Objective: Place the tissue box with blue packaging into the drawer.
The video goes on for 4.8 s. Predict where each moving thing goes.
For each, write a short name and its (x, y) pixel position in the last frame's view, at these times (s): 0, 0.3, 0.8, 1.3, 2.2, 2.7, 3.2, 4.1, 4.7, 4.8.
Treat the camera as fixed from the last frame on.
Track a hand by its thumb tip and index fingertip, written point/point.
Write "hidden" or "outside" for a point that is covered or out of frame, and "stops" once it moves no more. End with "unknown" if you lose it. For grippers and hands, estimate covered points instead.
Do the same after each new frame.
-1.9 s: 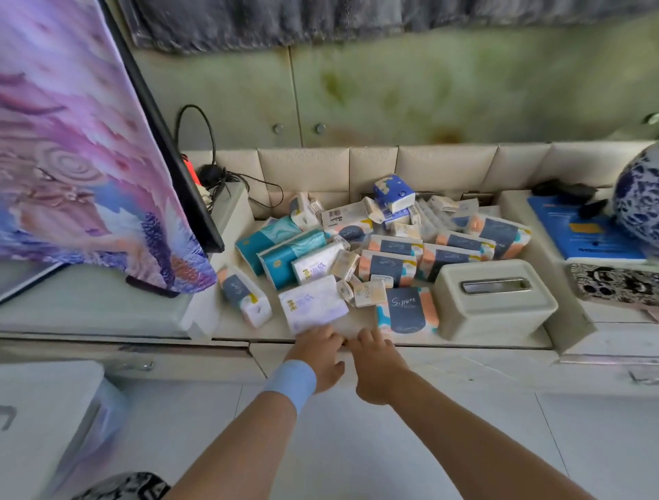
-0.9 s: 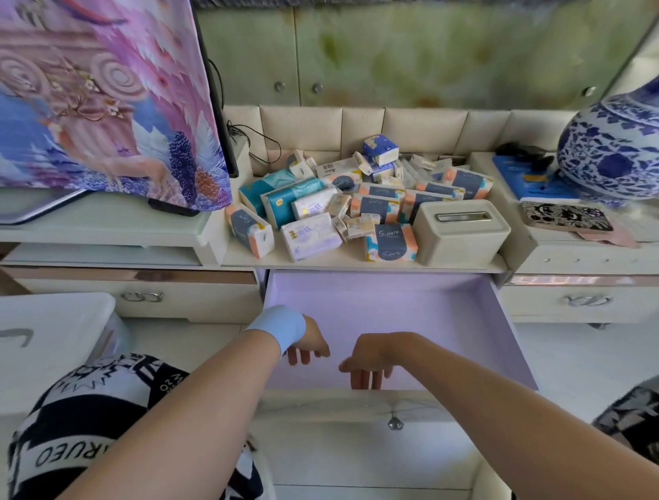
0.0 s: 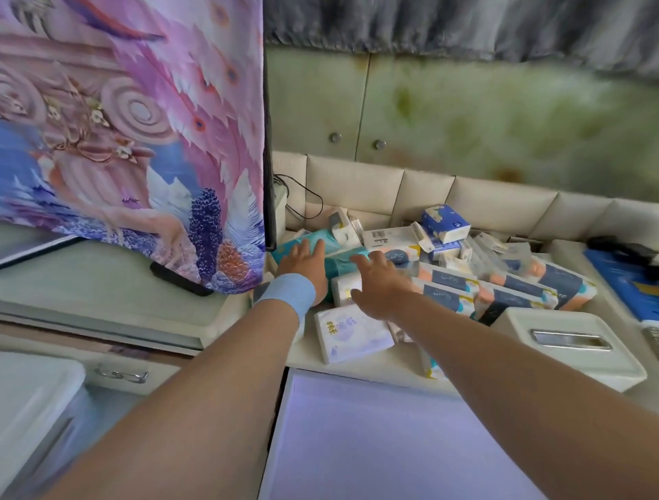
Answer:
teal tissue pack with white stripe: (344, 263) (344, 263) (360, 241) (384, 252) (396, 255) (421, 357) (407, 472) (357, 443) (334, 421) (335, 422)
teal tissue pack: (309, 244) (309, 244) (309, 244) (311, 247) (327, 232) (349, 378) (330, 466) (305, 416) (301, 405) (302, 406)
left hand: (319, 277)/(318, 238) (315, 282)/(301, 258) (365, 259)/(342, 234) (320, 262)/(323, 247) (336, 257)/(306, 221) (382, 389)/(339, 373) (343, 478)/(311, 463) (326, 488)/(325, 413) (294, 472)/(322, 420) (301, 474)/(320, 426)
right hand: (354, 290)/(351, 257) (343, 289)/(349, 262) (382, 209)/(378, 239) (382, 262)/(397, 226) (396, 265)/(413, 237) (440, 366)/(452, 336) (397, 489)/(414, 443) (363, 486)/(386, 417) outside/(352, 418) (348, 496)/(353, 417)

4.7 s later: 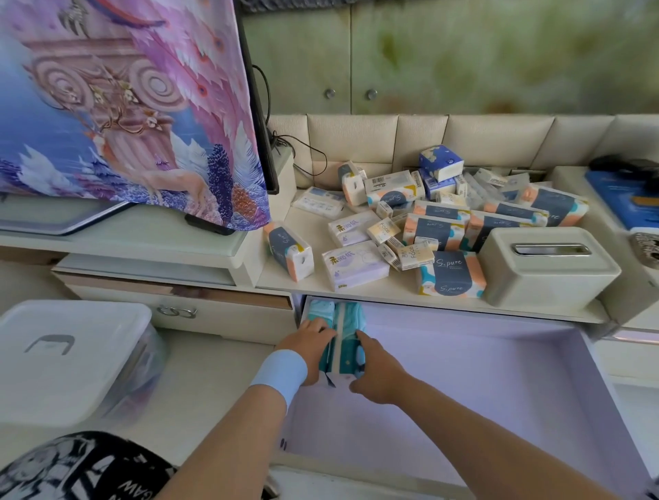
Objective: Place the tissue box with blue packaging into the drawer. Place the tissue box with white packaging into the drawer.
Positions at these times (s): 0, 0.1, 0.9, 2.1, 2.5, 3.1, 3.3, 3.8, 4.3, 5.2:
teal tissue pack: (319, 328) (319, 330) (330, 350) stops
white tissue pack: (355, 265) (355, 265) (355, 265) (373, 242) (393, 238) (397, 237) (398, 247) (386, 410) (374, 439) (399, 457)
white tissue pack: (353, 228) (353, 228) (353, 228) (356, 222) (360, 228) (349, 221) (344, 228) (333, 322) (367, 354) (383, 409)
left hand: (312, 367)/(333, 332) (318, 368)/(332, 337) (335, 345)/(349, 325) (361, 231)/(354, 218) (359, 241)/(350, 221) (347, 233)/(335, 208) (340, 245)/(328, 224) (316, 347)/(311, 322) (351, 380)/(347, 349) (382, 427)/(381, 374)
right hand: (349, 386)/(359, 331) (355, 381)/(359, 329) (377, 341)/(368, 322) (383, 255)/(373, 233) (407, 253)/(397, 227) (414, 255)/(403, 227) (416, 266)/(406, 238) (408, 412)/(393, 389) (405, 449)/(393, 422) (417, 410)/(400, 376)

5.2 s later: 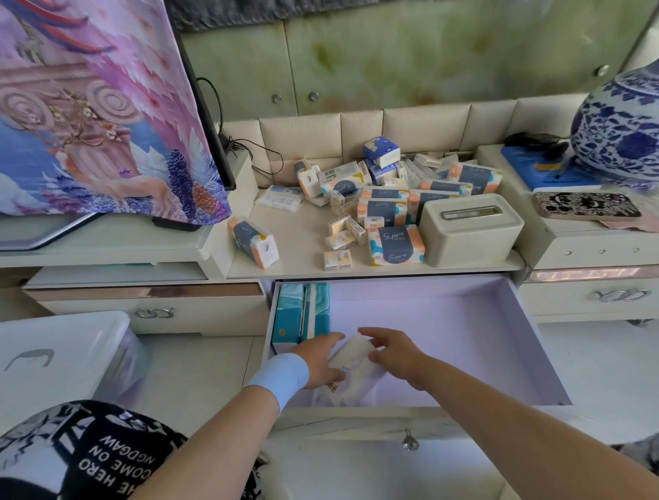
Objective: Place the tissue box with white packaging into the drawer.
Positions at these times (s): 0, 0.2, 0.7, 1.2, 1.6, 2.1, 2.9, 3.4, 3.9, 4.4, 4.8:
white tissue pack: (355, 392) (355, 392) (337, 387) (344, 384) (321, 381) (321, 381) (321, 381) (321, 381) hidden hidden hidden
white tissue pack: (348, 363) (342, 369) (298, 374) (309, 351) (347, 357) (348, 380) (327, 383) (316, 381) (292, 382) stops
left hand: (345, 374)/(343, 334) (340, 353)/(343, 316) (292, 351)/(303, 342) (295, 332)/(312, 317) (334, 340)/(335, 319) (298, 359)/(328, 338) (318, 344)/(323, 328) (288, 350)/(301, 319) (291, 363)/(297, 321) (303, 344)/(309, 319) (339, 270)/(343, 257)
right hand: (375, 358)/(359, 334) (355, 339)/(348, 319) (362, 396)/(358, 364) (358, 360)/(344, 323) (356, 329)/(357, 319) (351, 367)/(351, 346) (330, 363)/(315, 347) (327, 372)/(339, 356) (322, 377)/(317, 382) (332, 344)/(319, 325) (376, 261)/(362, 247)

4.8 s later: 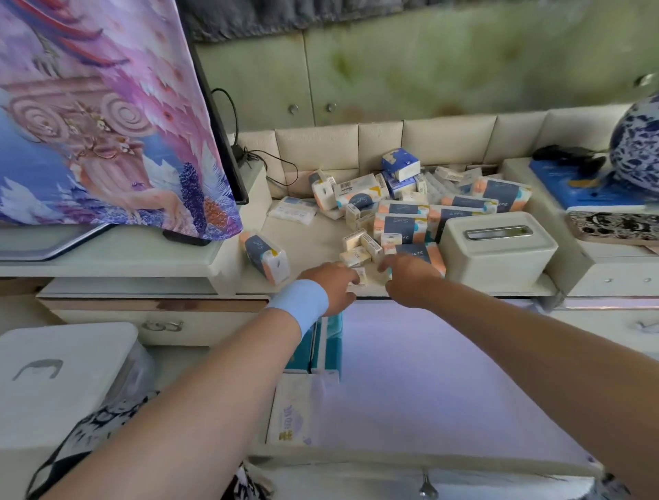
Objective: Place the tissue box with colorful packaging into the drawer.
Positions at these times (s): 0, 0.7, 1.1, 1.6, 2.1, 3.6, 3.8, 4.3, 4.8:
colorful navy and peach tissue pack: (265, 257) (268, 255) (303, 257) (351, 278) (387, 340) (371, 316) stops
colorful navy and peach tissue pack: (420, 256) (403, 267) (406, 268) (419, 276) (444, 329) (369, 341) (367, 340) (369, 340) (379, 335)
left hand: (354, 291)/(358, 277) (277, 276)/(286, 245) (308, 248)/(308, 233) (372, 264)/(370, 243) (396, 346)/(390, 324) (337, 337)/(364, 315) (348, 345)/(369, 315) (345, 342)/(362, 316) (365, 246)/(368, 240)
right hand: (394, 283)/(379, 267) (400, 276)/(392, 246) (392, 286)/(394, 242) (413, 308)/(413, 246) (454, 340)/(448, 315) (376, 354)/(401, 304) (380, 348)/(391, 310) (395, 350)/(389, 315) (414, 248)/(403, 243)

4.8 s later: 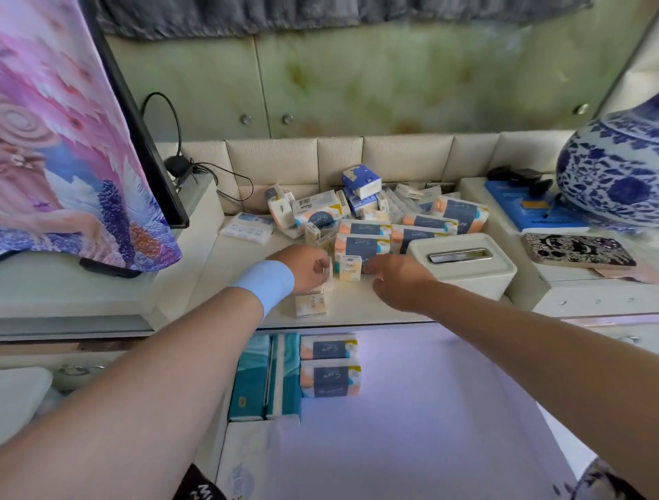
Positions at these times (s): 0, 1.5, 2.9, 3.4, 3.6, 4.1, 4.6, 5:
colorful navy and peach tissue pack: (361, 249) (315, 243) (334, 406) stops
colorful navy and peach tissue pack: (364, 229) (354, 216) (399, 369) (389, 358) (386, 351) stops
left hand: (325, 273)/(328, 266) (300, 243)/(308, 220) (323, 409)/(337, 361) (330, 407)/(349, 344) (329, 406)/(346, 342) (330, 415)/(346, 347) (372, 327)/(374, 295) (385, 238)/(384, 224)
right hand: (377, 275)/(365, 268) (371, 229)/(372, 204) (422, 377)/(412, 350) (412, 367)/(422, 364) (399, 360)/(409, 371) (387, 380)/(376, 364) (422, 302)/(405, 300) (453, 229)/(443, 218)

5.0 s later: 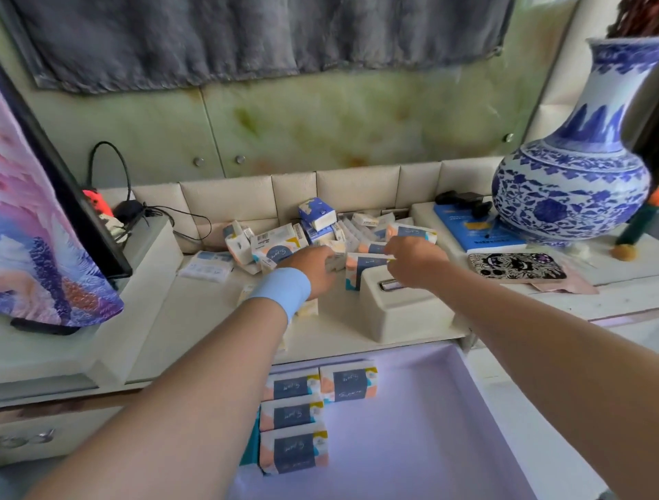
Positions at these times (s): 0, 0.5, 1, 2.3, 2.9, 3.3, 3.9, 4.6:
colorful navy and peach tissue pack: (368, 268) (366, 266) (346, 269) (295, 383) (288, 398) (303, 397) (387, 447) (355, 438)
colorful navy and peach tissue pack: (375, 247) (378, 248) (371, 251) (375, 403) (357, 414) stops
left hand: (332, 271)/(333, 257) (349, 273)/(363, 249) (328, 266)/(337, 247) (278, 364)/(289, 337) (273, 388)/(280, 365) (290, 387)/(295, 364) (325, 446)/(341, 396) (287, 445)/(312, 402)
right hand: (397, 258)/(389, 247) (392, 258)/(381, 246) (374, 260)/(374, 241) (388, 391)/(384, 378) (384, 414)/(371, 385) (376, 391)/(356, 375) (399, 456)/(392, 412) (362, 452)/(377, 396)

